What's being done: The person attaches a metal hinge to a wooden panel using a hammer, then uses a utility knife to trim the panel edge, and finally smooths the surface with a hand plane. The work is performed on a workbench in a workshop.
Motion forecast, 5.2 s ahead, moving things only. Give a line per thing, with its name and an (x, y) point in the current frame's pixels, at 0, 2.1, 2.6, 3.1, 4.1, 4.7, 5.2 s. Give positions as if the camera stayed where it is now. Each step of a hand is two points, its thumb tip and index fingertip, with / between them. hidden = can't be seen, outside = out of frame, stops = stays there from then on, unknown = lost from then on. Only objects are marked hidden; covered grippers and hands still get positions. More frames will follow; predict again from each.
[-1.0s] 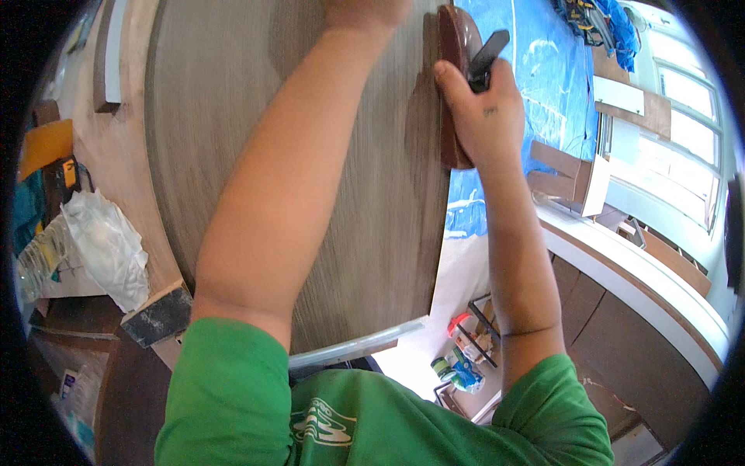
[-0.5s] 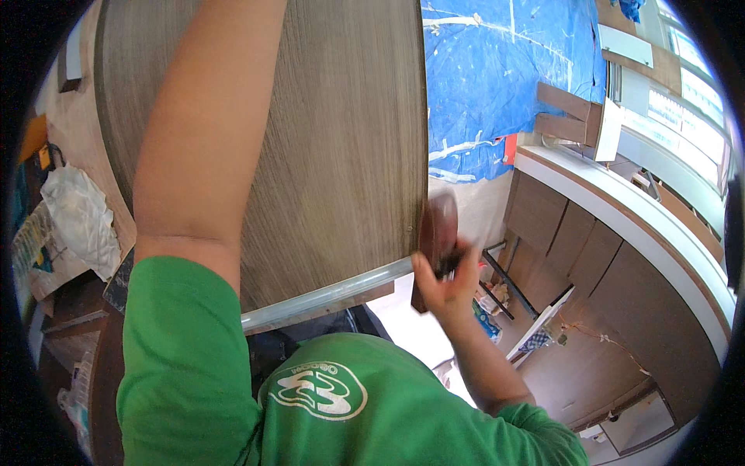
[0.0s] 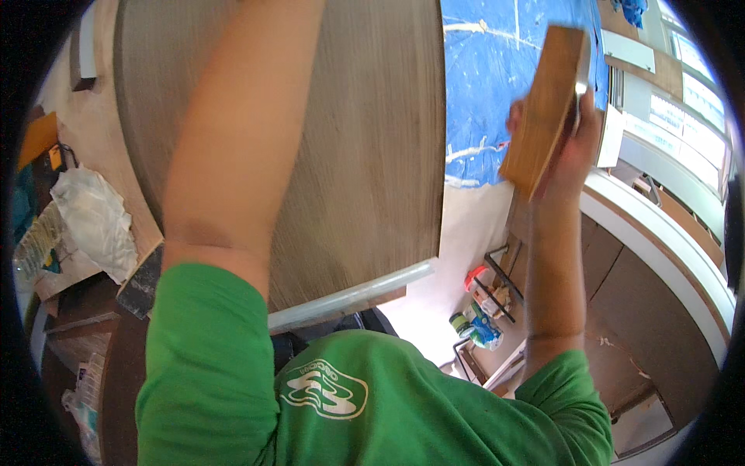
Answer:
wooden hand plane: (547, 113) (452, 35) (446, 274) (514, 165) hidden outside (454, 141)
right hand: (582, 97)/(540, 87) (429, 11)/(468, 21) (429, 277)/(456, 259) (555, 161)/(510, 137) unknown

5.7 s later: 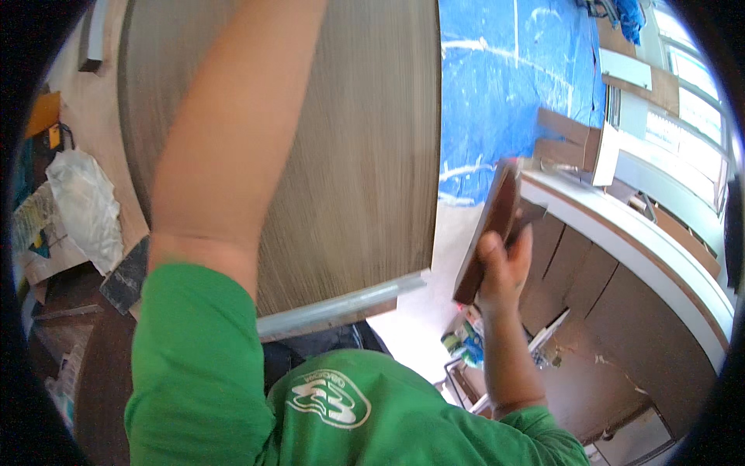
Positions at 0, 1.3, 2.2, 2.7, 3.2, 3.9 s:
wooden hand plane: (492, 230) outside (444, 206) (505, 242) (483, 3) outside

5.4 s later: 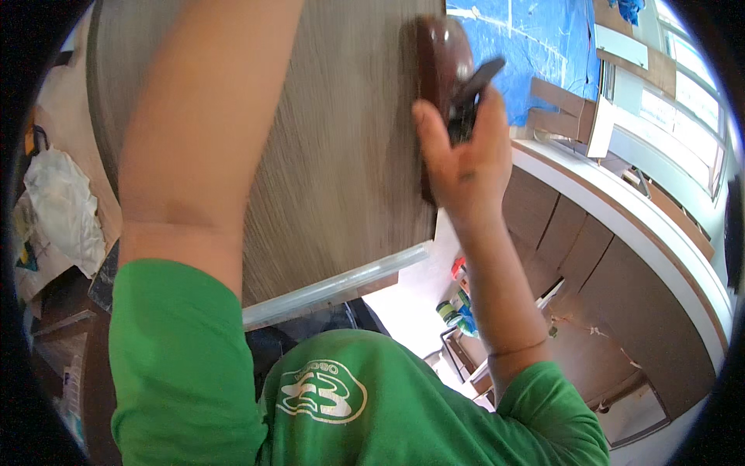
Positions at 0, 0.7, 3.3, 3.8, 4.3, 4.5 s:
wooden hand plane: (447, 103) (545, 99) (484, 252) (518, 100) hidden hidden
right hand: (420, 102)/(467, 76) (585, 105)/(534, 72) (463, 267)/(491, 236) (514, 96)/(509, 86) unknown

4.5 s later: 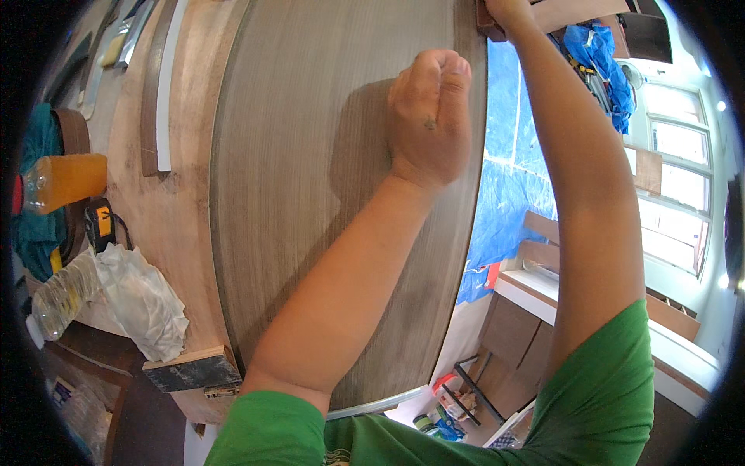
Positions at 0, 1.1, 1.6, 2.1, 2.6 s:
wooden hand plane: (490, 16) (486, 136) (449, 337) (499, 345) (506, 51)
right hand: outside/(493, 3) (481, 119)/(497, 119) (427, 350)/(466, 326) (497, 352)/(500, 331) (503, 26)/(509, 36)

